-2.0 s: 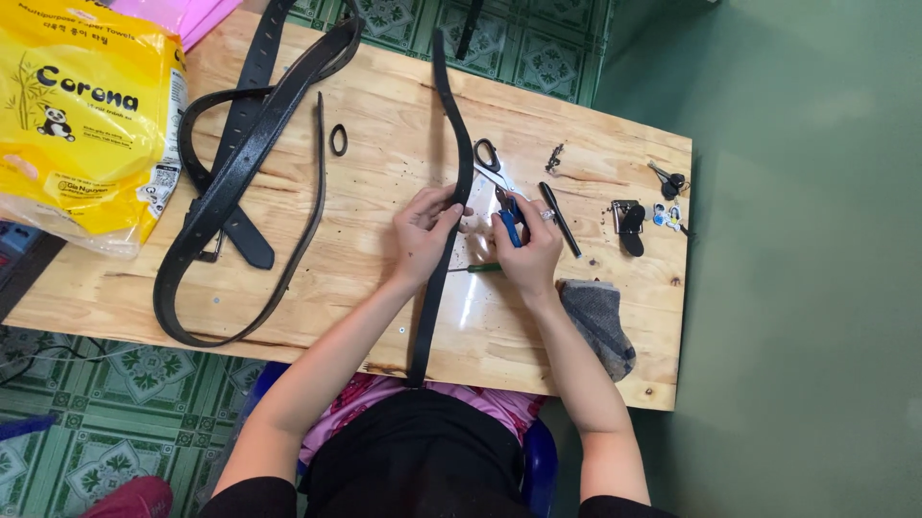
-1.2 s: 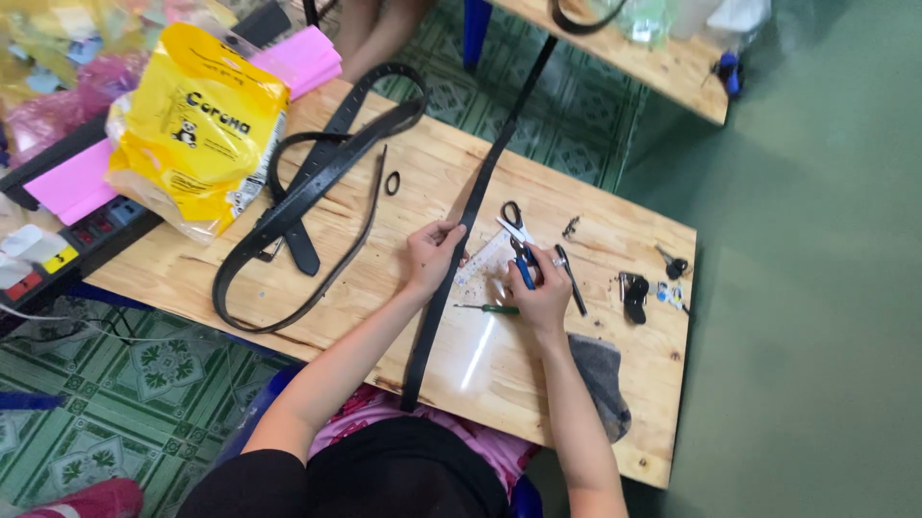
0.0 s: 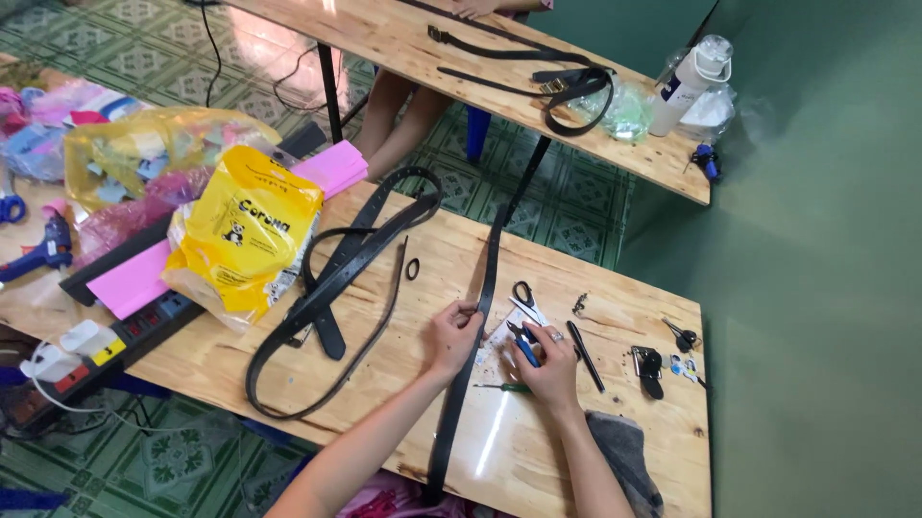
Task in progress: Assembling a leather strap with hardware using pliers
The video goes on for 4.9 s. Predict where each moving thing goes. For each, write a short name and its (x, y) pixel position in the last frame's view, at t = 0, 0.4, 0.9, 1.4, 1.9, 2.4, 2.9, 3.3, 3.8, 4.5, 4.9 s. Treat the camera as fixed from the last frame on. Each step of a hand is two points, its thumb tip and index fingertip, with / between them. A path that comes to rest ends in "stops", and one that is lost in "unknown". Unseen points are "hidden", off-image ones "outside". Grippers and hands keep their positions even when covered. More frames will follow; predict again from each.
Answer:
black leather strap: (478, 324) (479, 323) (475, 322) (476, 329) (474, 332) (480, 338) (482, 342) (485, 337) (485, 339) (489, 342) (491, 344)
blue-handled pliers: (524, 342) (526, 342) (518, 342) (526, 340) (524, 342) (539, 338) (552, 339) (548, 341) (545, 343) (528, 343) (532, 341)
left hand: (480, 312)/(482, 306) (480, 310)/(482, 305) (479, 311)/(480, 308) (480, 310)/(481, 307) (480, 309)/(479, 308) (486, 324)/(489, 316) (492, 323)/(493, 314) (492, 322)/(491, 311) (493, 322)/(491, 313) (500, 327)/(496, 312) (505, 330)/(499, 310)
right hand: (511, 347)/(523, 325) (513, 345)/(523, 323) (507, 345)/(515, 322) (512, 344)/(527, 318) (509, 346)/(525, 320) (523, 341)/(542, 320) (533, 339)/(549, 322) (528, 341)/(542, 327) (528, 340)/(540, 324) (516, 345)/(533, 322) (525, 345)/(539, 321)

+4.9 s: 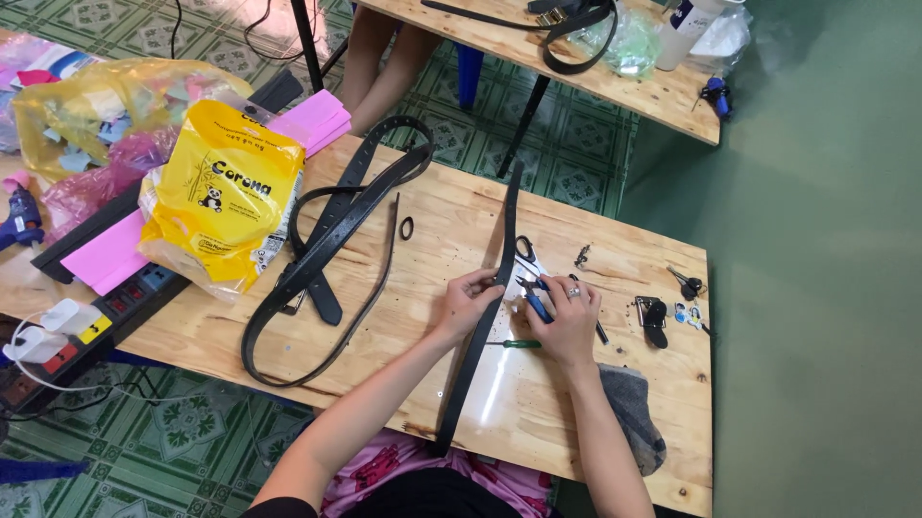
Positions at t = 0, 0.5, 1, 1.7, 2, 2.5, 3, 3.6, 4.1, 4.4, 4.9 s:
blue-handled pliers: (534, 298) (533, 299) (541, 297) (547, 295) (548, 296) (551, 297) (551, 293) (556, 295) (550, 294) (553, 294) (542, 293)
left hand: (506, 287)/(499, 267) (504, 283)/(502, 274) (497, 280)/(494, 273) (493, 280)/(489, 274) stops

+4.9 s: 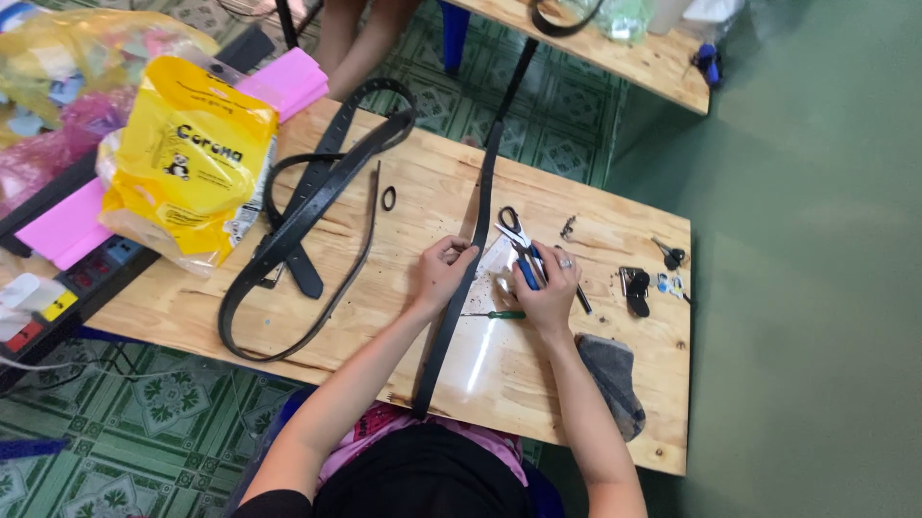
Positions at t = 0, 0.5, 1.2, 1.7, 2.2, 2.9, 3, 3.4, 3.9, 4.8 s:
blue-handled pliers: (529, 265) (514, 273) (509, 274) (512, 274) (512, 274) (506, 277) (506, 277) (506, 278) (506, 278) (527, 269)
left hand: (476, 248)/(471, 244) (483, 249)/(489, 248) stops
right hand: (513, 264)/(532, 243) (503, 276)/(517, 247) (504, 276)/(510, 253) (503, 275)/(513, 251) (503, 275)/(515, 256) (497, 283)/(504, 258) (496, 283)/(505, 258) (496, 283)/(507, 258) (497, 283)/(505, 257) (514, 272)/(531, 248)

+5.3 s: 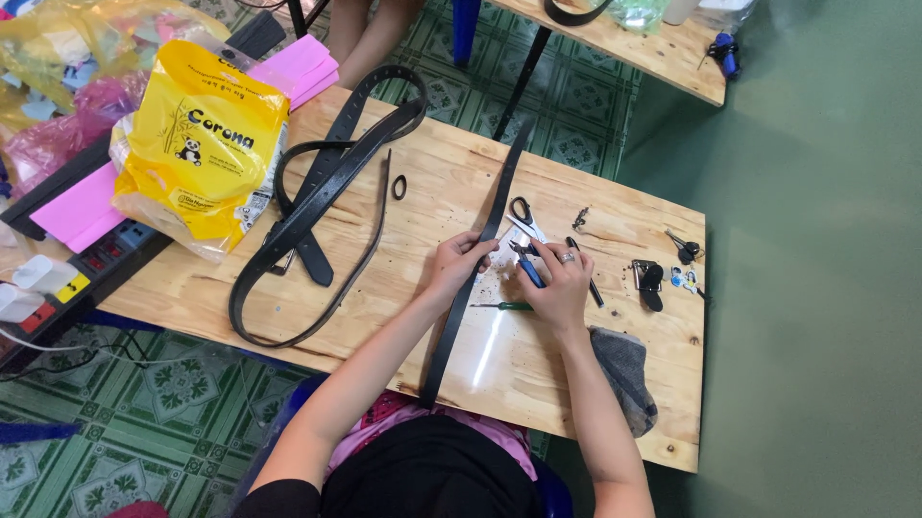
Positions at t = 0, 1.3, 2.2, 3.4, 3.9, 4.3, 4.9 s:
blue-handled pliers: (527, 263) (520, 272) (533, 262) (544, 262) (552, 260) (533, 251) (543, 260)
left hand: (498, 243)/(495, 239) (500, 254)/(492, 238) (507, 262)/(496, 239) (502, 260)/(502, 242) (481, 234)/(476, 216) (484, 233)/(483, 223) (483, 231)/(486, 225)
right hand: (516, 265)/(532, 240) (513, 272)/(520, 248) (523, 265)/(537, 241) (526, 264)/(541, 242) (559, 253)/(542, 238) (554, 249)/(526, 250) (563, 249)/(549, 273)

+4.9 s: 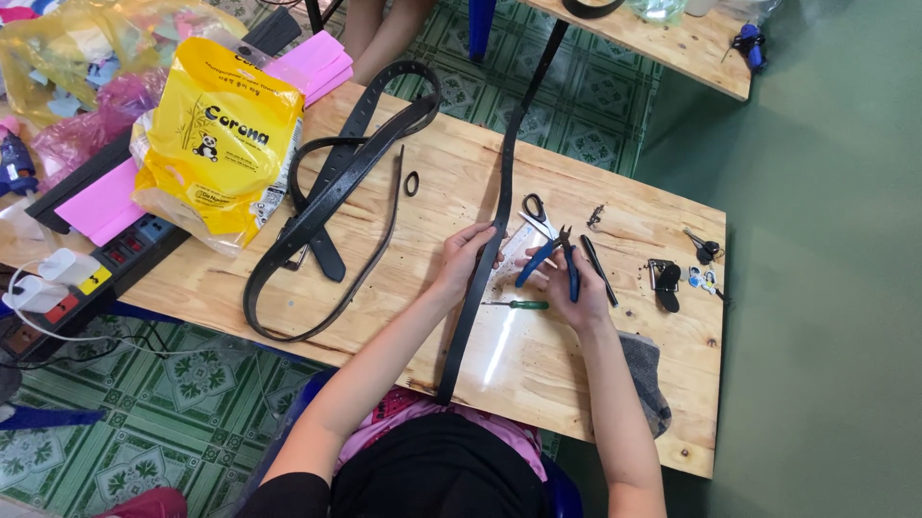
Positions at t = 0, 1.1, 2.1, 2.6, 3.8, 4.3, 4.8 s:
black leather strap: (488, 250) (508, 253) (512, 253) (509, 255) (505, 253) stops
blue-handled pliers: (556, 259) (534, 276) (536, 279) (535, 278) (544, 279) (535, 282) (536, 283)
left hand: (495, 229)/(498, 223) (512, 249)/(519, 241) (520, 255)/(524, 237) (513, 251)/(518, 240) (510, 244)/(521, 234) (510, 252)/(519, 244) (506, 247)/(516, 244)
right hand: (577, 248)/(562, 272) (553, 265)/(543, 285) (548, 266)/(544, 283) (546, 263)/(542, 283) (559, 264)/(554, 287) (549, 265)/(544, 290) (549, 268)/(546, 293)

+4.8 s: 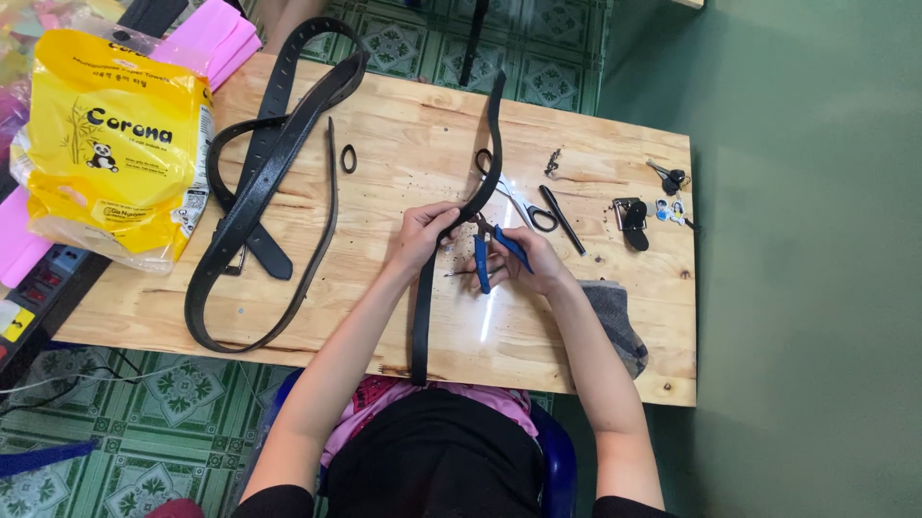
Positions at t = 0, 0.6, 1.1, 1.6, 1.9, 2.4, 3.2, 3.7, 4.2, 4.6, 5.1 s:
black leather strap: (454, 222) (453, 223) (453, 221) (455, 222) (454, 225) (450, 216) (428, 224) (427, 217) (439, 217) (454, 220) (457, 222)
blue-handled pliers: (493, 245) (490, 247) (497, 242) (489, 249) (495, 248) (491, 248) (483, 247) (501, 232) (514, 218) (512, 218) (496, 229)
left hand: (456, 211)/(467, 205) (461, 215)/(473, 211) (454, 211)/(466, 203) (459, 215)/(470, 209) (459, 219)/(470, 213) (454, 204)/(463, 204) (439, 203)/(442, 204) (440, 202)/(425, 212) (447, 202)/(442, 197) (465, 216)/(460, 197) (458, 207)/(464, 200)
right hand: (504, 227)/(505, 253) (497, 230)/(501, 255) (498, 228)/(500, 255) (495, 232)/(501, 258) (498, 231)/(504, 255) (495, 220)/(497, 257) (494, 215)/(489, 262) (516, 205)/(510, 248) (521, 208)/(521, 242) (509, 226)/(506, 227) (490, 240)/(502, 224)

